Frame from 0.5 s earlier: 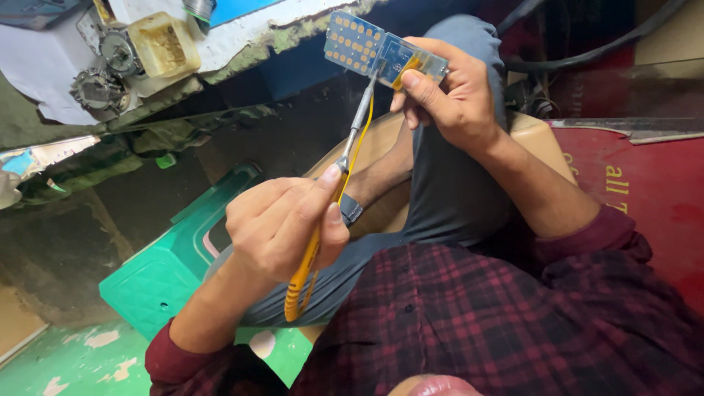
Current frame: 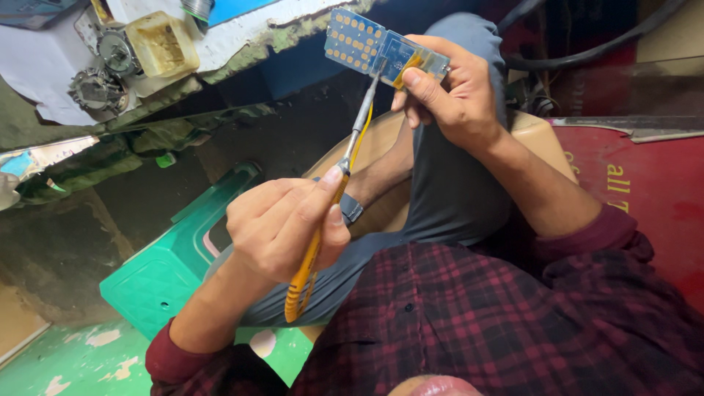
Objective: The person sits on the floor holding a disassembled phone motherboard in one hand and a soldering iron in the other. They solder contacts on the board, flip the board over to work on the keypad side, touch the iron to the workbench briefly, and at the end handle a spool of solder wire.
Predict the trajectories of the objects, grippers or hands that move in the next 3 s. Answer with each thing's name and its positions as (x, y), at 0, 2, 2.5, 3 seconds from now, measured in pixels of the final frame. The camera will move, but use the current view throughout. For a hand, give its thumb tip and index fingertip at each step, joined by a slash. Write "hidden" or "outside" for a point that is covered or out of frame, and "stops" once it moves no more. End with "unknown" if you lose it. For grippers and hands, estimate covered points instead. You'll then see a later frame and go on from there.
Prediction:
yellow-handled soldering iron: (343, 168) (207, 234) (190, 236) (188, 246)
blue phone motherboard: (384, 52) (140, 39) stops
green spool of solder wire: (199, 10) hidden hidden (206, 42)
left hand: (326, 197)/(331, 168) (226, 265)/(195, 247) (208, 269)/(178, 249) (207, 275)/(176, 258)

